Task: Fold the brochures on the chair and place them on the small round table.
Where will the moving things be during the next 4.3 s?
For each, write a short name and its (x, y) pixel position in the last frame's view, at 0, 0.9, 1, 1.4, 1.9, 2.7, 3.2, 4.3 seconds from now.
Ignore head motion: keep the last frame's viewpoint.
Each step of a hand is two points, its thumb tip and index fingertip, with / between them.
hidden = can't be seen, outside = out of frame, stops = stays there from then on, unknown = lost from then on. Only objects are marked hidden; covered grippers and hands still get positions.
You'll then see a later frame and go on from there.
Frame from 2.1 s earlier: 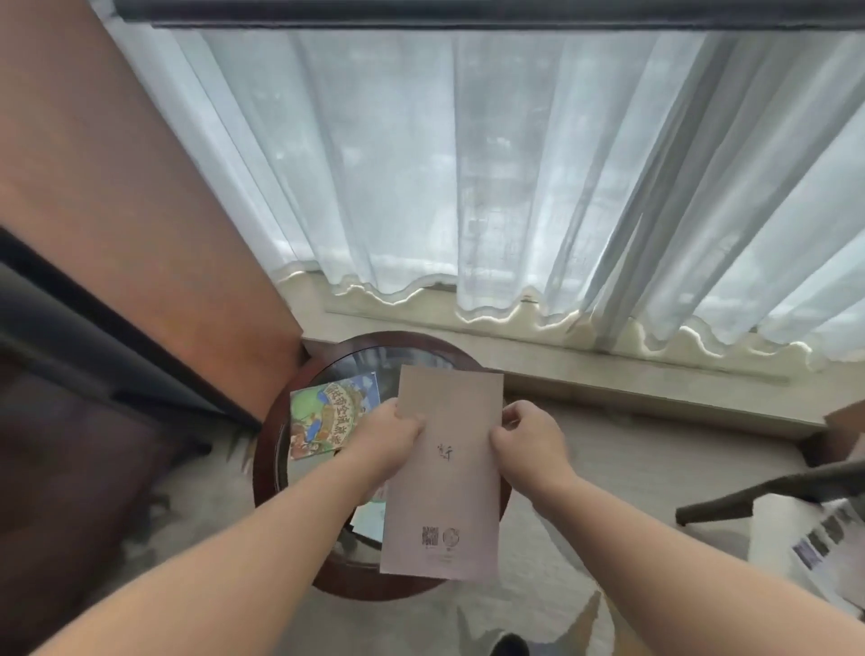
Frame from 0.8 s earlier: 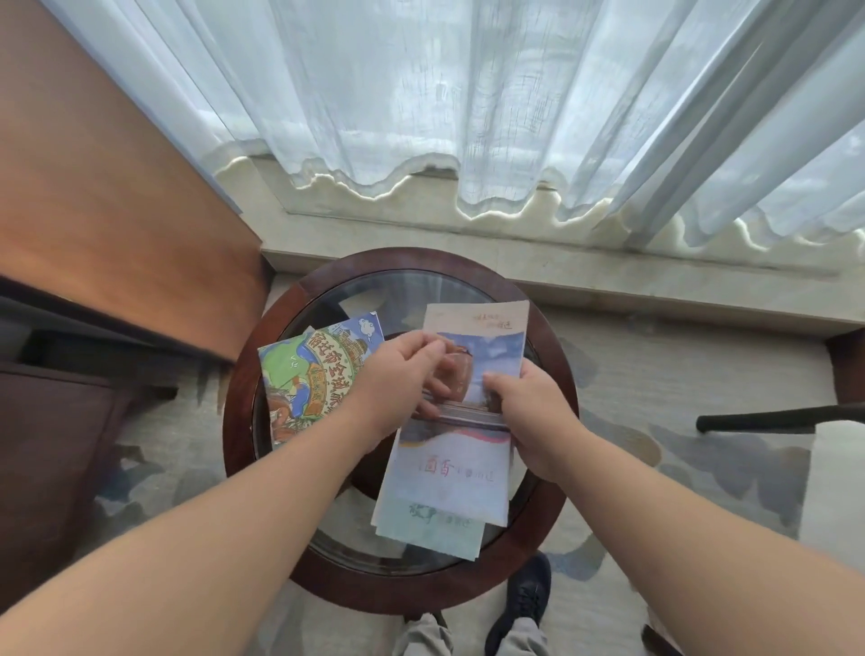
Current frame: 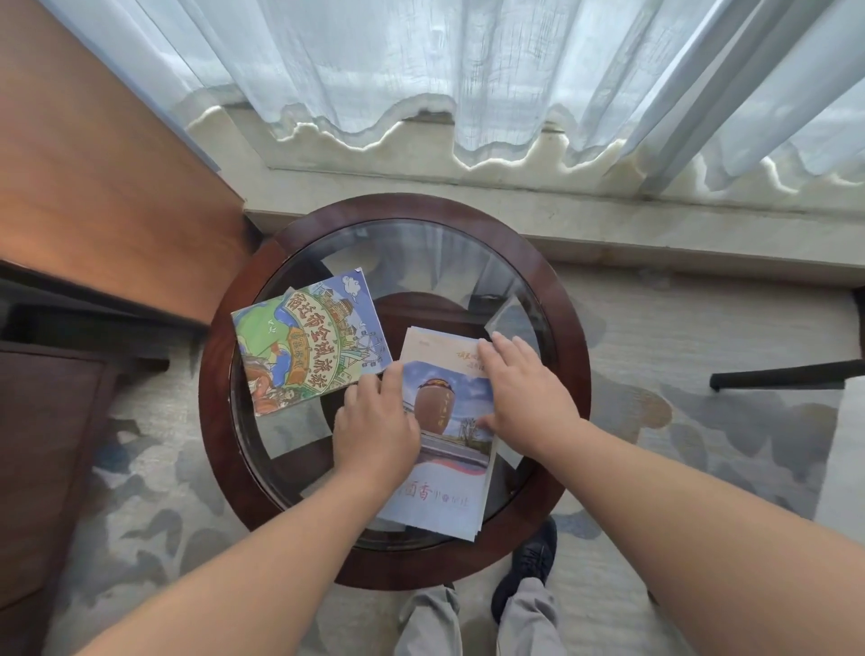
pink brochure with brown jar picture: (438, 430) (435, 427) (435, 427) (450, 433) (433, 457) stops
left hand: (408, 406)/(396, 358) (479, 489)/(453, 410) (473, 505)/(449, 421) (498, 475)/(483, 409) outside outside outside unknown
right hand: (477, 411)/(482, 331) (490, 401)/(473, 333) (489, 407)/(473, 334) (532, 471)/(545, 404) outside outside outside unknown

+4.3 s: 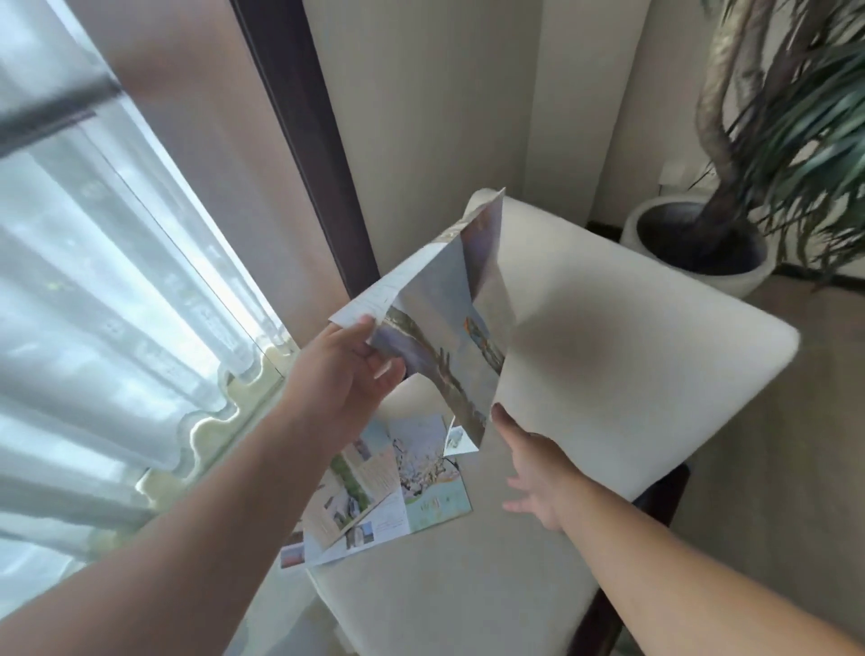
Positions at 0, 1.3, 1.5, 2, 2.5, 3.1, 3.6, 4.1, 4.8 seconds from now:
pale green brochure with colorful fields picture: (443, 322) (490, 317) (492, 303) (421, 327) (270, 431) hidden hidden outside outside
left hand: (379, 321)/(380, 320) (432, 346)/(457, 346) (401, 355)/(427, 356) (366, 323)/(375, 337) (194, 460)/(191, 433) unknown
right hand: (490, 405)/(497, 429) (489, 328)/(493, 355) (521, 319)/(522, 306) (462, 336)/(451, 318) (298, 379)/(315, 347) outside outside outside outside

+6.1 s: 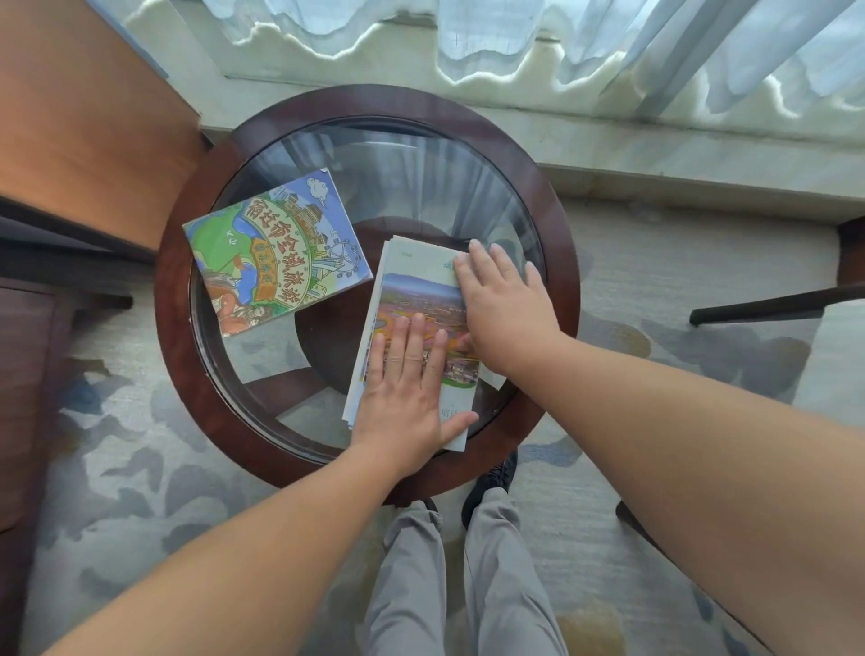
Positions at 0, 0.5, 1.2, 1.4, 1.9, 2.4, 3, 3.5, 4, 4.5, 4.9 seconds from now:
pale green brochure with colorful fields picture: (420, 344) (429, 349) (559, 380) stops
left hand: (472, 408)/(432, 329) (473, 426)/(440, 320) outside outside outside outside outside outside outside outside outside
right hand: (463, 327)/(461, 243) (446, 377)/(459, 273) outside outside outside outside outside outside outside outside outside

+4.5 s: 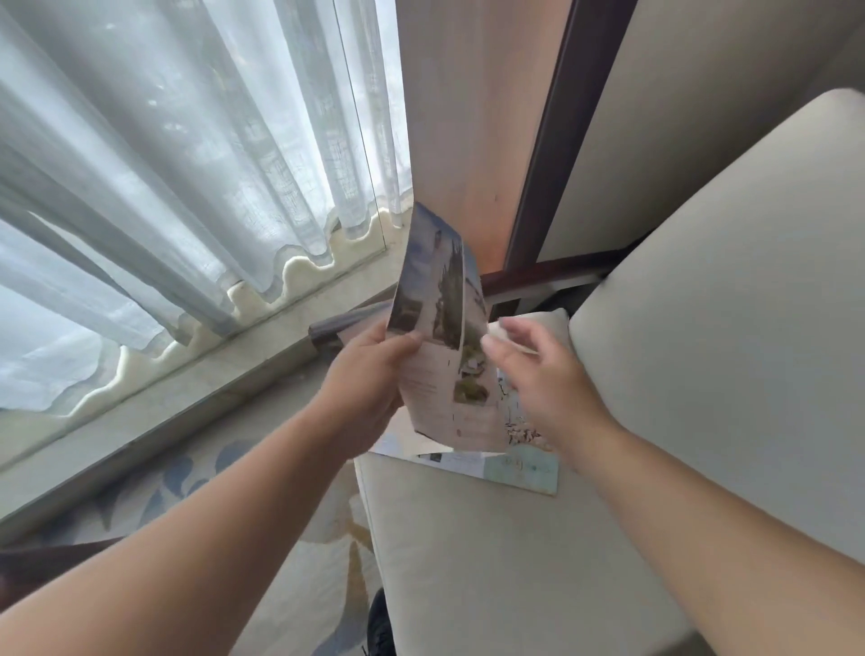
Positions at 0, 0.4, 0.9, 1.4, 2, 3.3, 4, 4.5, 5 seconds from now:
pink brochure with red monument picture: (443, 338) (457, 335) (453, 355) (471, 369) (329, 421) outside outside outside outside
left hand: (418, 339)/(435, 331) (389, 335)/(413, 324) (432, 359)/(448, 347) (440, 374)/(448, 362) (287, 424)/(300, 393) outside outside outside outside
right hand: (484, 330)/(491, 316) (546, 329)/(506, 350) (461, 347)/(445, 348) (507, 357)/(494, 351) (367, 374)/(356, 374) outside outside outside outside

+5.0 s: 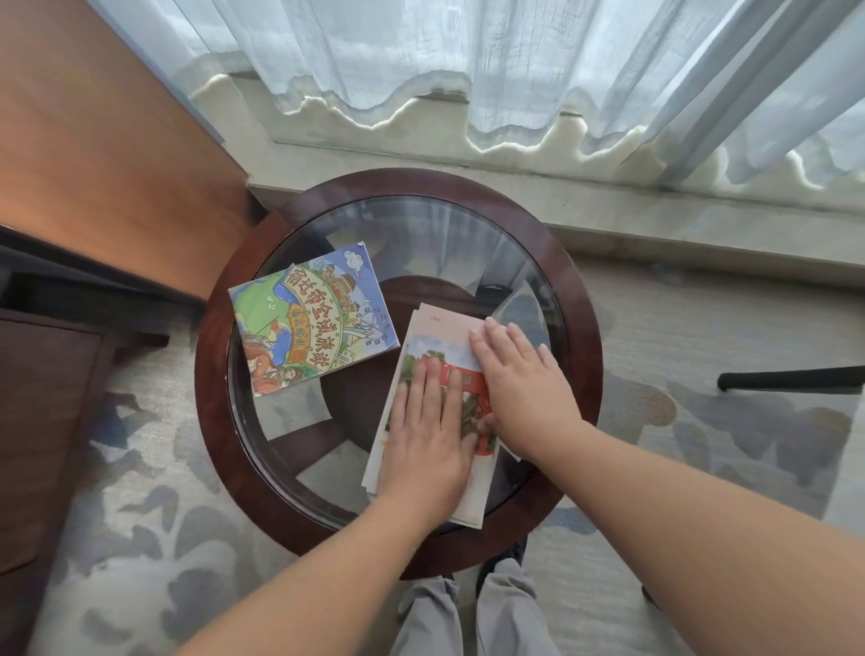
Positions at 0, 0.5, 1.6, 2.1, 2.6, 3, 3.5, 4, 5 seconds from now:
pink brochure with red monument picture: (435, 414) (442, 414) (431, 392) (431, 392) (431, 392) (431, 392) (431, 392) (431, 392) hidden
light blue brochure with blossom picture: outside outside outside outside outside outside outside outside (564, 647)
left hand: (476, 422)/(449, 361) (481, 481)/(446, 411) outside outside outside outside outside outside outside/(480, 643)
right hand: (485, 410)/(476, 320) (481, 430)/(478, 340) outside outside outside outside outside outside outside

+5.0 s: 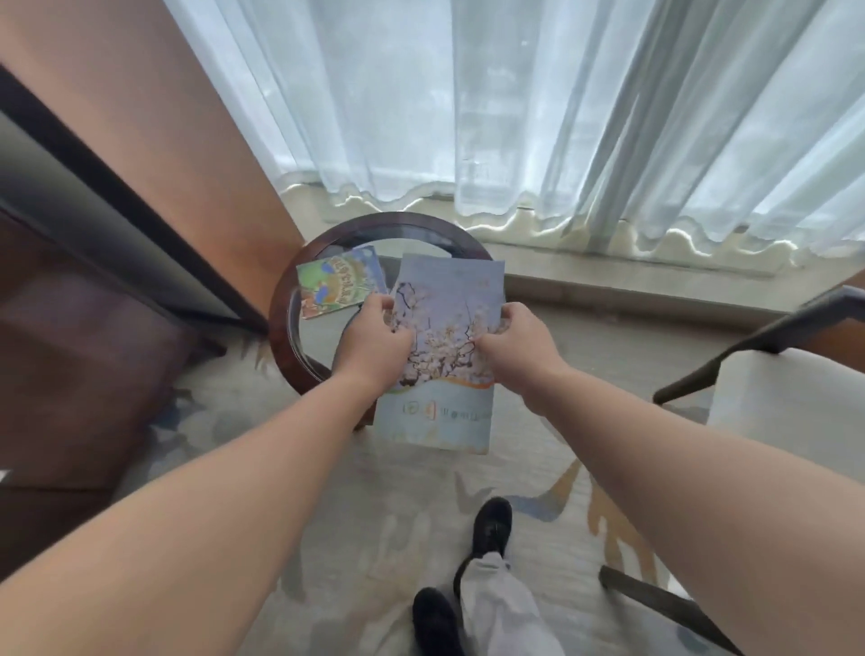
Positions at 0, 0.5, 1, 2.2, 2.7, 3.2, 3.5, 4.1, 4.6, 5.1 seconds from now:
light blue brochure with blossom picture: (441, 352) (413, 333) (412, 328) (417, 336) (415, 331) stops
left hand: (406, 327)/(396, 298) (389, 312)/(384, 292) (391, 315)/(388, 299) (434, 313)/(429, 287) (419, 358)/(415, 324) (418, 367)/(415, 326) (419, 367)/(416, 327) (429, 372)/(415, 318) (428, 370)/(414, 317) (400, 339)/(403, 308)
right hand: (479, 330)/(482, 319) (438, 313)/(449, 306) (427, 312)/(444, 302) (423, 339)/(442, 290) (421, 364)/(433, 301) (418, 351)/(437, 289) (424, 342)/(443, 280) (422, 353)/(437, 292) (421, 350)/(437, 291) (407, 334)/(425, 287)

